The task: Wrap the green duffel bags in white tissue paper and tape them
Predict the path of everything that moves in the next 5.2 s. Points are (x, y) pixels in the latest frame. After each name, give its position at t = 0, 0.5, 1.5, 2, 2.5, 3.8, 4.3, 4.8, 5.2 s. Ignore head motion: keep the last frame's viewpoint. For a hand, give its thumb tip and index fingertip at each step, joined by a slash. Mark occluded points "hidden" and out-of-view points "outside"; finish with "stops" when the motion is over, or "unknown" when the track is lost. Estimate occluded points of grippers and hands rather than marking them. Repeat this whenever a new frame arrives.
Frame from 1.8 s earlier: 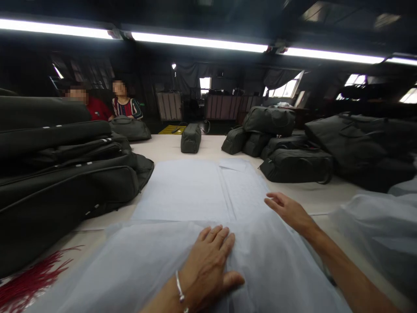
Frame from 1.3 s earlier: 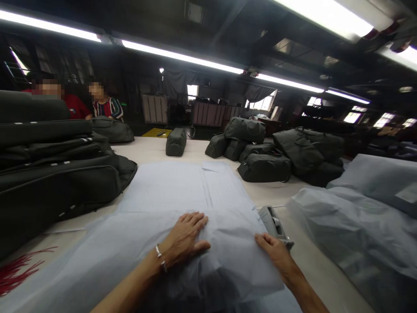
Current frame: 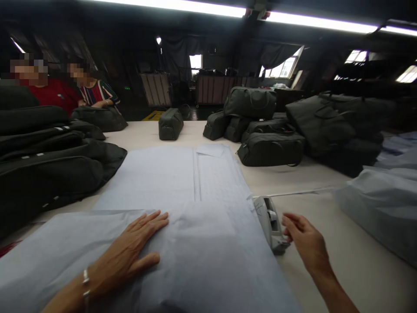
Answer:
white tissue-wrapped bundle: (140, 265) (146, 255) (119, 265) (106, 249) hidden (134, 273) outside (32, 288) (19, 263)
left hand: (159, 256)/(170, 222) (162, 253)/(173, 220) (175, 262)/(177, 221) (169, 234)/(175, 225) unknown
right hand: (282, 219)/(282, 216) (286, 232)/(283, 235) unknown

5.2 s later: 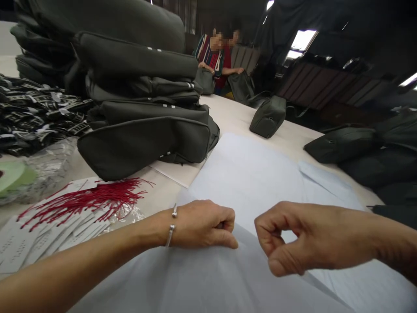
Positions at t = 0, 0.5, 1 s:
white tissue-wrapped bundle: (205, 278) (196, 261) (198, 260)
left hand: (237, 249)/(226, 239) (232, 249)/(235, 244) (221, 239)/(225, 233)
right hand: (273, 276)/(281, 266) (245, 275)/(246, 262) (248, 274)/(244, 252)

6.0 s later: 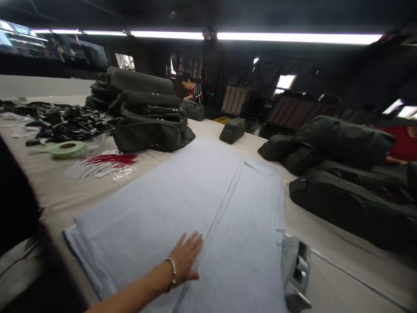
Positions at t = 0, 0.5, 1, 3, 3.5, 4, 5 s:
white tissue paper sheet: (179, 222) (165, 225) (166, 220) hidden hidden (187, 183) (190, 170)
left hand: (202, 285)/(209, 249) (157, 276)/(160, 263) (157, 265)/(160, 259) unknown

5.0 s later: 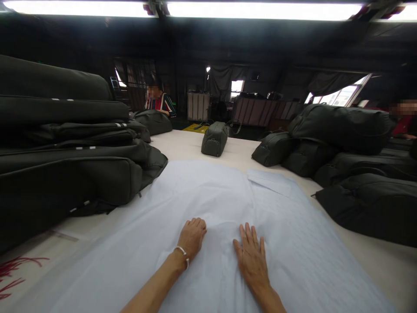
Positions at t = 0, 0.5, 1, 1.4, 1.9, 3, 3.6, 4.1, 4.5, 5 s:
white tissue paper sheet: (176, 243) (174, 248) (175, 255) (171, 248) (178, 241) (183, 241) stops
left hand: (203, 228)/(204, 231) (191, 288)/(194, 283) (231, 312)/(230, 257) (237, 273)/(233, 240) (229, 236)/(226, 214) (238, 232)/(227, 207) (233, 230)/(218, 206) (237, 223)/(233, 214) (239, 230)/(231, 211) (239, 230)/(231, 211)
right hand: (236, 242)/(241, 227) (230, 231)/(227, 217) (263, 216)/(249, 214) (240, 224)/(243, 214) (238, 226)/(240, 215) (235, 219)/(235, 209) (233, 222)/(234, 211) (236, 222)/(233, 210) (242, 223)/(241, 211) (238, 216)/(237, 205)

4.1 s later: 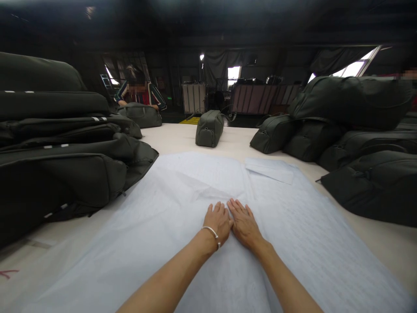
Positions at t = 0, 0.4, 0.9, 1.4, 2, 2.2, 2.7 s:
left hand: (232, 219)/(227, 208) (234, 226)/(226, 205) (234, 225)/(225, 205) (227, 214)/(223, 197) (225, 216)/(220, 197) stops
right hand: (231, 217)/(228, 203) (237, 218)/(236, 205) (232, 210)/(231, 198) (229, 213)/(229, 201) (229, 213)/(231, 201) (240, 210)/(238, 199) (243, 212)/(239, 201)

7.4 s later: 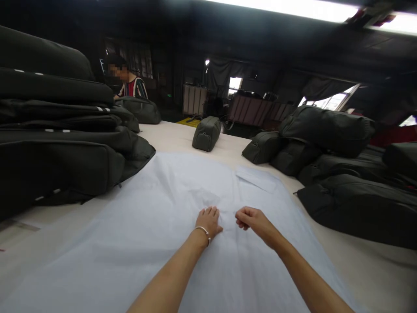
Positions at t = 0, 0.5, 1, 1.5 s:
white tissue paper sheet: (163, 239) (159, 233) (162, 231) (165, 228)
strip of clear tape: (233, 214) (227, 203) (220, 205) hidden
right hand: (237, 215)/(240, 222) (228, 202)/(232, 208) (221, 207)/(228, 208) (225, 185)/(234, 180)

